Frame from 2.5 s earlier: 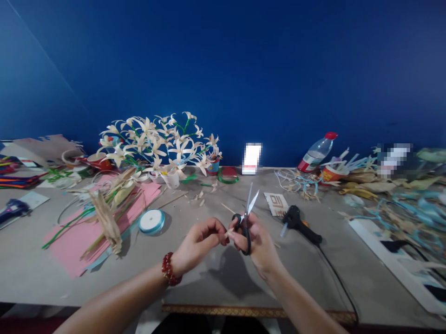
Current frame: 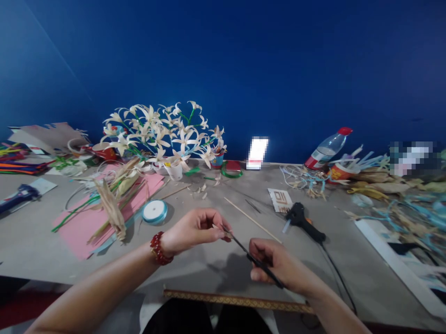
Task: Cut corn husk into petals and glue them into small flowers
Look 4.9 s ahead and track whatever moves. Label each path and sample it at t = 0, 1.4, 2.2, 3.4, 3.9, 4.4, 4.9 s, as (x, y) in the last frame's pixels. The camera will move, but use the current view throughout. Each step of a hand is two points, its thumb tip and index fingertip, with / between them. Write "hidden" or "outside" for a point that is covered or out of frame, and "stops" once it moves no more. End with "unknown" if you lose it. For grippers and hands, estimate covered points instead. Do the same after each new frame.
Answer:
black-handled scissors: (251, 257) (244, 248) stops
corn husk petal: (226, 233) (228, 221) (221, 217) (224, 224) (227, 215) (224, 227) (229, 219)
long wooden skewer: (253, 220) (246, 215) (220, 211) (225, 218) (244, 203) (227, 220) (225, 218)
left hand: (228, 234)/(218, 232) (228, 221)/(223, 227) (224, 214)/(220, 220) (224, 223)/(223, 227) (220, 217)/(218, 221) (222, 223)/(222, 226) (222, 222)/(221, 226)
right hand: (250, 276)/(263, 263) (253, 220)/(252, 220) (224, 213)/(226, 225) (226, 221)/(233, 241) (242, 208)/(245, 229) (231, 223)/(241, 245) (226, 220)/(232, 241)

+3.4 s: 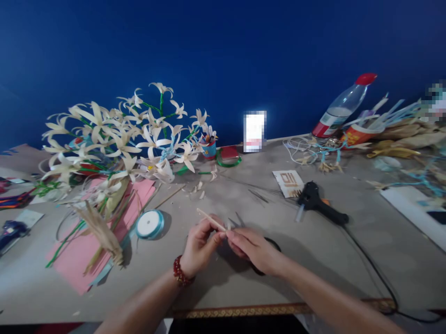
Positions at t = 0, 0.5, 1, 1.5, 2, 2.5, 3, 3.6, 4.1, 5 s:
corn husk petal: (226, 233) (227, 221) (226, 237) (231, 225) (229, 226) (227, 228) (226, 229) (224, 224) (228, 228) (230, 238)
long wooden skewer: (224, 230) (246, 206) (226, 234) (224, 229) (253, 209) (239, 219) (233, 222) (234, 216) (225, 232) (228, 239)
left hand: (225, 232)/(226, 235) (220, 226)/(219, 229) (223, 233)/(224, 234) (223, 231)/(223, 235) (222, 230)/(221, 234) (225, 233)/(224, 230) (222, 229)/(224, 233) (219, 228)/(223, 228) (223, 235)/(228, 233) (224, 238)/(230, 238)
right hand: (228, 229)/(240, 250) (244, 212)/(252, 234) (233, 234)/(249, 256) (227, 229)/(238, 249) (241, 219)/(242, 223) (228, 233)/(233, 235) (227, 231)/(231, 236) (230, 223)/(235, 236) (227, 231)/(242, 251) (234, 240)/(257, 265)

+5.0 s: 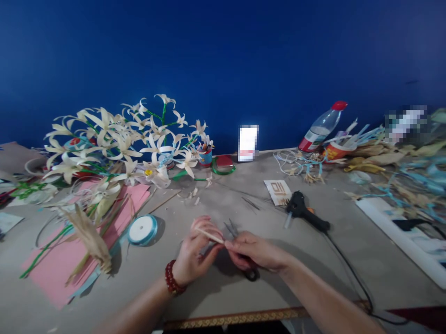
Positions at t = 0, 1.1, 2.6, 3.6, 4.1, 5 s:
corn husk petal: (224, 242) (222, 232) (222, 231) (222, 230) (220, 231) (220, 234)
long wooden skewer: (223, 242) (235, 219) stops
left hand: (218, 242)/(224, 242) (219, 232)/(221, 237) (217, 236)/(219, 238) stops
right hand: (228, 243)/(248, 268) (228, 233)/(227, 236) (227, 232)/(229, 237) (232, 228)/(232, 232) (228, 230)/(228, 234) (225, 234)/(226, 238)

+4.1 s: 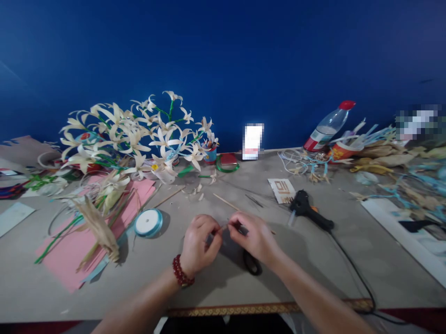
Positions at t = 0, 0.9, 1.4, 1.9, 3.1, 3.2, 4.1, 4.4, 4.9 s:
left hand: (218, 232)/(220, 237) (218, 230)/(220, 237) (217, 229)/(218, 237) (217, 230)/(216, 238) (221, 236)/(226, 232) (220, 235)/(225, 233) (219, 232)/(223, 225) (216, 230)/(219, 232) (217, 231)/(221, 234)
right hand: (232, 225)/(232, 229) (229, 228)/(230, 232) (230, 227)/(230, 230) (232, 234)/(221, 231) (232, 232)/(227, 234) (232, 233)/(226, 234) (231, 230)/(232, 234) stops

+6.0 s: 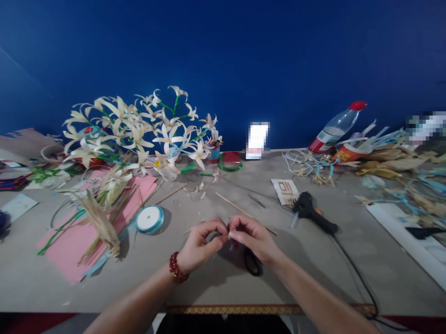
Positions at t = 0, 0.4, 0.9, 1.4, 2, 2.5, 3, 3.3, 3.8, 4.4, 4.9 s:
corn husk petal: (231, 235) (230, 233) (236, 227) (235, 225) (226, 229) (227, 228) (227, 231) (225, 228) hidden hidden hidden
left hand: (228, 236)/(227, 241) (222, 230)/(225, 232) (221, 230)/(223, 233) (225, 232)/(225, 235) (224, 229)/(222, 233) (222, 234)/(225, 234) (221, 235)/(223, 239) (218, 233)/(220, 237) (218, 231)/(218, 238) (218, 229)/(220, 234) (190, 193)/(193, 193)
right hand: (230, 232)/(233, 235) (234, 227)/(237, 230) (239, 222)/(244, 226) (239, 221)/(242, 226) (234, 236)/(226, 231) (232, 231)/(231, 234) (232, 231)/(232, 236) (237, 228)/(233, 224) (242, 222)/(238, 222) (242, 220)/(241, 224) (231, 229)/(236, 237)

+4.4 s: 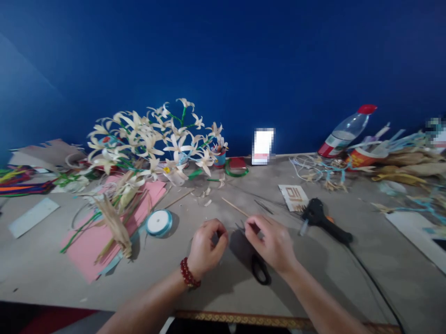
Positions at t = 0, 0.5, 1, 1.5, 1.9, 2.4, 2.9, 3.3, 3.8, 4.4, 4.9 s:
left hand: (224, 233)/(225, 239) (196, 198)/(199, 198) (196, 197)/(199, 199) (182, 224)/(184, 218) (189, 210)/(189, 211) (186, 194)/(190, 194) (182, 199)/(184, 201) (203, 187)/(205, 190) (199, 185)/(202, 187) (198, 220)/(199, 222) (188, 213)/(196, 211)
right hand: (247, 225)/(246, 230) (237, 234)/(242, 243) (241, 229)/(243, 236) (237, 231)/(241, 239) (240, 226)/(244, 233) (240, 226)/(242, 233) (236, 228)/(239, 235) (240, 224)/(243, 233) (241, 223)/(244, 231) (238, 226)/(243, 235) (244, 221)/(238, 218)

